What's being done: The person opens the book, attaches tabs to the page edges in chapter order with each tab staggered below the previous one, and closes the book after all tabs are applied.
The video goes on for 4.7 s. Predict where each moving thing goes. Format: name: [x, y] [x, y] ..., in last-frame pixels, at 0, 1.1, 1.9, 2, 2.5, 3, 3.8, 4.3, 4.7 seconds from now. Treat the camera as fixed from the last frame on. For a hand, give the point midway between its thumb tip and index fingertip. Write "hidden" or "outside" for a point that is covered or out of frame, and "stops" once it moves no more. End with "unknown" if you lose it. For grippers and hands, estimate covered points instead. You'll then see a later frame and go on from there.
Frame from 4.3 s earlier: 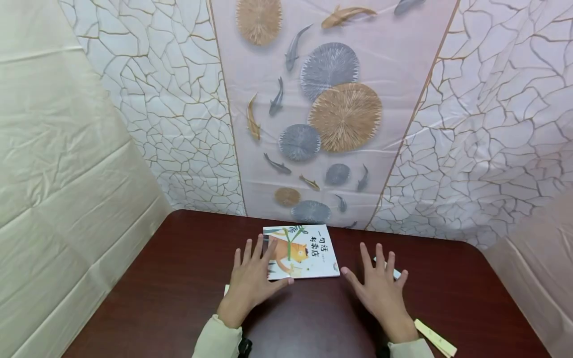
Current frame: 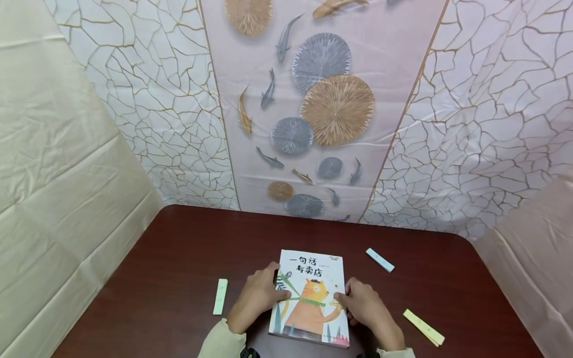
green sticky tab pad: [220, 296] [220, 296] [222, 289] [223, 288] [225, 287] [239, 276] [277, 242] [288, 240] [292, 240]
left hand: [292, 278] [289, 279] [238, 277] [232, 281] [226, 293] [240, 281] [278, 247] [290, 241] [288, 244]

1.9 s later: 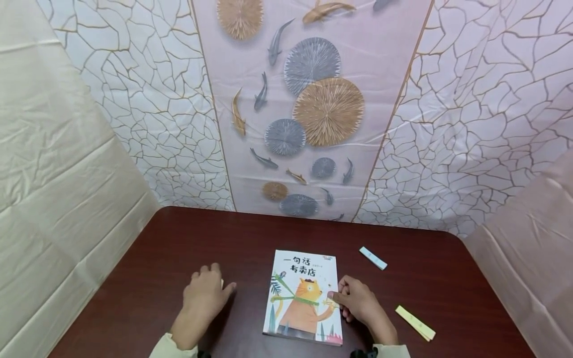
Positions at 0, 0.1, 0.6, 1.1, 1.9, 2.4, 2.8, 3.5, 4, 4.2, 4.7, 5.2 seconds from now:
green sticky tab pad: [218, 288] [218, 287] [220, 286] [234, 275] [272, 241] [283, 239] [286, 239] [325, 243] stops
left hand: [233, 276] [227, 281] [222, 292] [235, 280] [273, 247] [285, 240] [283, 243] [319, 245] [315, 237] [305, 249] [300, 285] [294, 286]

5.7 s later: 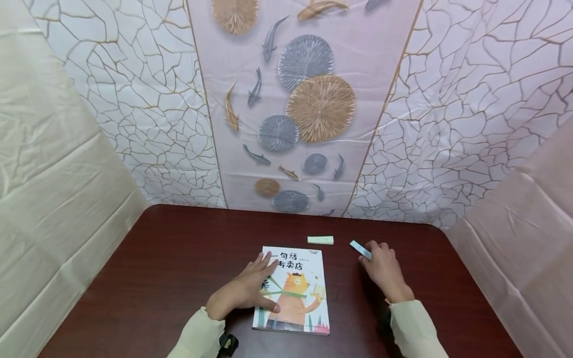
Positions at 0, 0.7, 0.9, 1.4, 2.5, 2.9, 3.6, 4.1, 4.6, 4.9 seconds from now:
illustrated picture book: [292, 288] [292, 288] [292, 288] [292, 288] [292, 288] [276, 283] stops
green sticky tab pad: [321, 240] [321, 240] [321, 240] [321, 240] [318, 241] [319, 244] [333, 266] [347, 266] stops
blue sticky tab pad: [362, 251] [354, 245] [349, 243] [346, 244] [352, 245] stops
right hand: [368, 251] [360, 248] [355, 244] [346, 244] [325, 242] [327, 246] [341, 266] [353, 265] stops

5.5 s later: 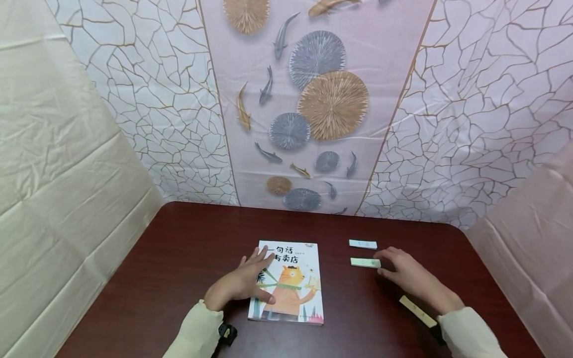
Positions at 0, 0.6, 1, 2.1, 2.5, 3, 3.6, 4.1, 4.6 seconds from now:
yellow sticky tab pad: [418, 311] [409, 302] [397, 297] [399, 296] [398, 295] stops
right hand: [379, 265] [408, 299] [395, 295] [399, 296] [397, 297] [394, 294] [393, 291] [395, 292] [395, 296]

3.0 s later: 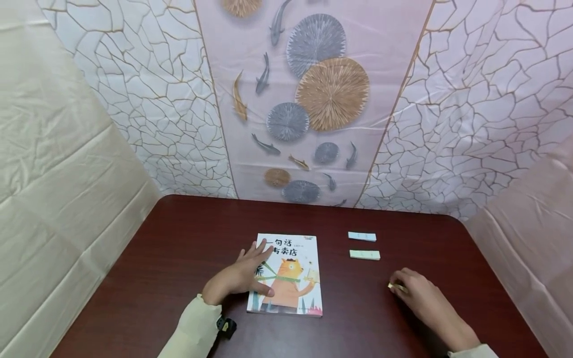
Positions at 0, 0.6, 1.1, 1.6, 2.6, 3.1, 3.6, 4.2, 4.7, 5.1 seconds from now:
yellow sticky tab pad: [398, 288] [397, 287] [396, 285] [395, 286] [365, 279] [364, 280] [371, 277] stops
right hand: [393, 287] [392, 284] [394, 285] [395, 288] [363, 280] [363, 278] [379, 278] stops

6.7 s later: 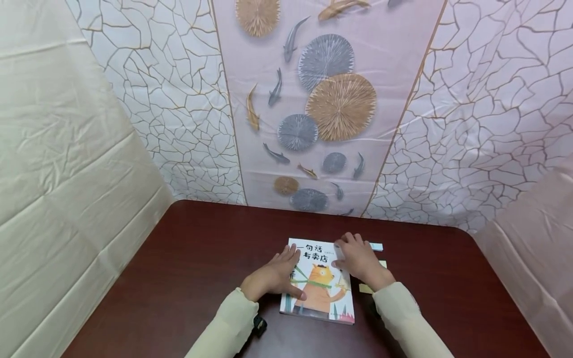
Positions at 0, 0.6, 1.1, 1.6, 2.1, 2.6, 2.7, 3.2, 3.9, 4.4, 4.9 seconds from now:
illustrated picture book: [318, 278] [318, 279] [317, 276] [315, 278] [315, 278] [304, 274] [299, 272] [289, 274] stops
left hand: [309, 271] [310, 271] [310, 270] [311, 275] [308, 242] [283, 246] [272, 248] [242, 267] [276, 264] [293, 266] [293, 269]
right hand: [339, 253] [338, 250] [347, 231] [332, 251] [310, 263] [298, 277] [296, 279] [295, 299] [295, 300] [298, 300] [299, 294]

